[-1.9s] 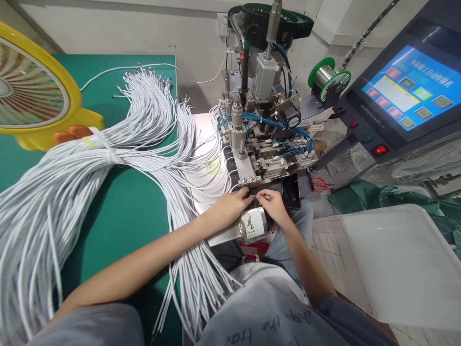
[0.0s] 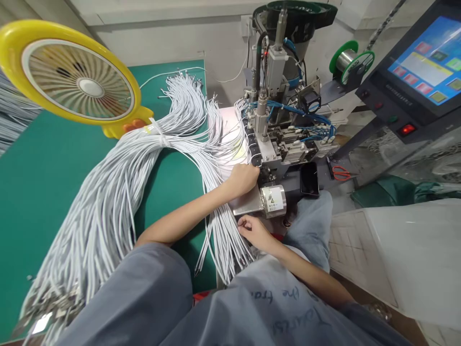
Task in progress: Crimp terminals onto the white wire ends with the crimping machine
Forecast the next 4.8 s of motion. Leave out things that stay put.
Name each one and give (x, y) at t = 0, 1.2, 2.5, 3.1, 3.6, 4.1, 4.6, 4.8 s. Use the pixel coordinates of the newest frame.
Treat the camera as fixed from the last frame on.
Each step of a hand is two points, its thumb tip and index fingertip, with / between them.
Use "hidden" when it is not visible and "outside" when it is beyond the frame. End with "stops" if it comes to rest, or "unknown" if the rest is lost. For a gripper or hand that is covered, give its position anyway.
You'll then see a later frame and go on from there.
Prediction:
white cable: (258, 169) (251, 155) stops
white cable: (237, 225) hidden (284, 186) (283, 186) (281, 182) (284, 184) (283, 182) (283, 178)
left hand: (254, 173)/(252, 175) (293, 207)/(296, 207) (282, 187)/(282, 191) (278, 187)/(276, 193) (276, 184)/(272, 190) (284, 187)/(283, 191) (281, 186)/(279, 192) (281, 184)/(280, 189)

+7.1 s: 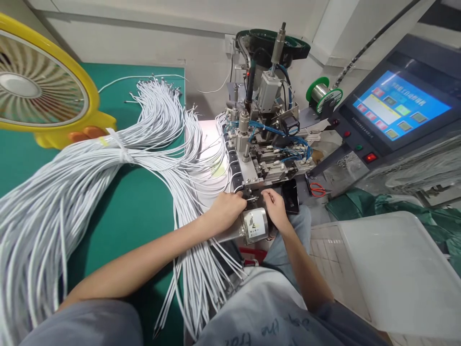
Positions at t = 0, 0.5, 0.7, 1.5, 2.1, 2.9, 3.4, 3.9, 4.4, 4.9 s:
white cable: (251, 199) (251, 198) (251, 198) (247, 191) (233, 176) stops
white cable: hidden hidden hidden (231, 247) (266, 206) (269, 212) (267, 208) (266, 209) (261, 200) (257, 198)
left hand: (234, 204)/(236, 209) (236, 203)/(237, 208) (235, 203)/(236, 207) (247, 202)/(243, 204) (262, 208)/(268, 208) (263, 213)/(270, 218) (260, 213)/(265, 213) (261, 211)/(266, 214) (257, 205)/(259, 207) (240, 207)/(254, 199)
right hand: (262, 193)/(257, 196) (262, 194)/(258, 196) (259, 194)/(259, 199) (237, 251)/(233, 257) (279, 208)/(269, 204) (271, 211)/(268, 217) (272, 209)/(265, 212) (271, 206)/(272, 221) (266, 199)/(263, 203) (259, 197)/(258, 201)

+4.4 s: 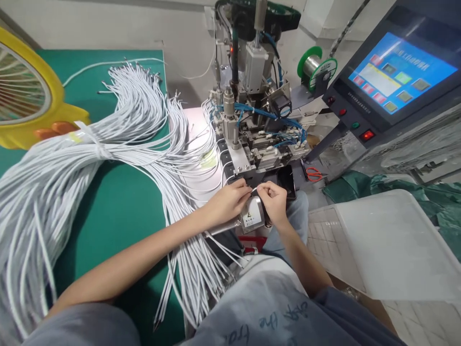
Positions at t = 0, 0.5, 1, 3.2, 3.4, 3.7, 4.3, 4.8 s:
white cable: (254, 189) (249, 185) (248, 184) (234, 183) (234, 182) (236, 183) stops
white cable: hidden hidden hidden hidden hidden hidden (235, 257) (219, 257)
left hand: (250, 195)/(253, 197) (233, 199)/(247, 190) (234, 198)/(247, 190) (226, 190)/(230, 188) (227, 190)/(230, 189) (229, 189)/(231, 189) (228, 189)/(230, 190) (237, 188)/(232, 193)

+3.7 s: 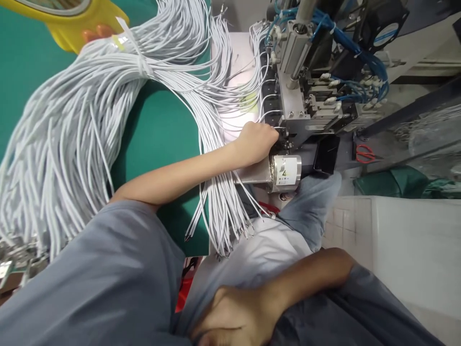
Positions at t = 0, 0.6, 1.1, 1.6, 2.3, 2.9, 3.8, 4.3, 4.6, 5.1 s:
white cable: (277, 130) (278, 128) (285, 128) (265, 107) stops
white cable: hidden (257, 205) (243, 200) (276, 205) (319, 160) (315, 157) (310, 150) (312, 153) (311, 151) (309, 147)
left hand: (265, 136)/(266, 138) (266, 135)/(265, 139) (280, 132)/(270, 140) (317, 190)/(318, 180) (315, 159)/(313, 171) (310, 160)/(311, 168) (304, 154)/(303, 159) (307, 155)/(308, 163) (309, 157)/(303, 166) (304, 152)/(304, 159)
right hand: outside (259, 195)/(252, 194) (241, 208)/(243, 203) (287, 194)/(283, 199) (325, 161)/(317, 162) (319, 156)/(310, 162) (318, 150)/(305, 158) (320, 149)/(313, 165) (317, 149)/(313, 142) (320, 144)/(316, 150)

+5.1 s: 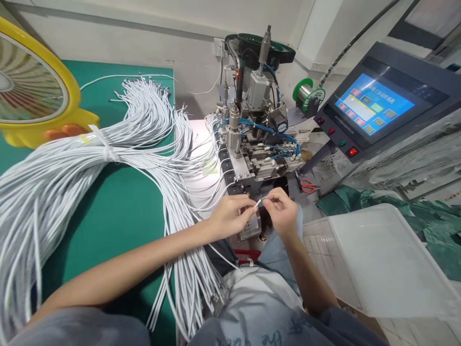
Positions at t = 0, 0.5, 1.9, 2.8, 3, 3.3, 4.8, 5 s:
white cable: (259, 203) (258, 202) (248, 194) (248, 193) (248, 193) (248, 193) (228, 188) (228, 188)
white cable: hidden hidden hidden hidden hidden hidden (223, 253) (267, 237)
left hand: (255, 207)/(258, 212) (256, 207)/(257, 212) (238, 200)/(244, 200) (236, 200)/(243, 198) (237, 200)/(243, 199) (237, 200)/(243, 199) (248, 206)/(247, 206) (268, 230)/(269, 217)
right hand: (265, 199)/(264, 204) (265, 201)/(259, 198) (251, 194)/(249, 195) (249, 193)/(250, 196) (249, 191)/(249, 192) (248, 191)/(250, 196) (226, 258)/(224, 267) (254, 236)/(254, 240)

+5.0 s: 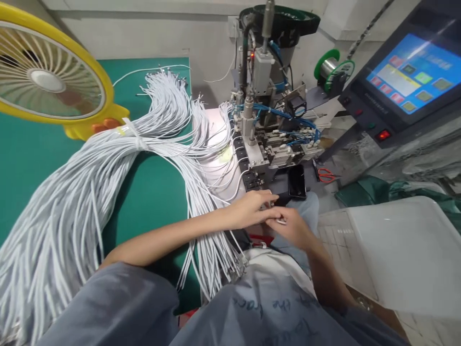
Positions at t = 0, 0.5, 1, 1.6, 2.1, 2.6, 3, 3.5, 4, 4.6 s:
white cable: (279, 221) (281, 196) (279, 197) (276, 194) (268, 185) (261, 180) (262, 180) (262, 180) (261, 180) (247, 177)
left hand: (281, 214)/(282, 202) (279, 200)/(280, 203) (274, 201)/(285, 202) (263, 194)/(273, 193) (266, 191)/(263, 197) (254, 184)/(257, 186) (249, 185)/(259, 181) (249, 186)/(259, 182) (249, 185)/(258, 181) (238, 181)/(240, 185)
right hand: (267, 219)/(267, 223) (283, 197)/(281, 198) (283, 198)/(277, 202) (280, 195)/(281, 207) (273, 184)/(269, 189) (264, 179)/(263, 182) (264, 180)/(263, 182) (264, 180)/(263, 182) (262, 177)/(263, 182) (273, 185)/(271, 192)

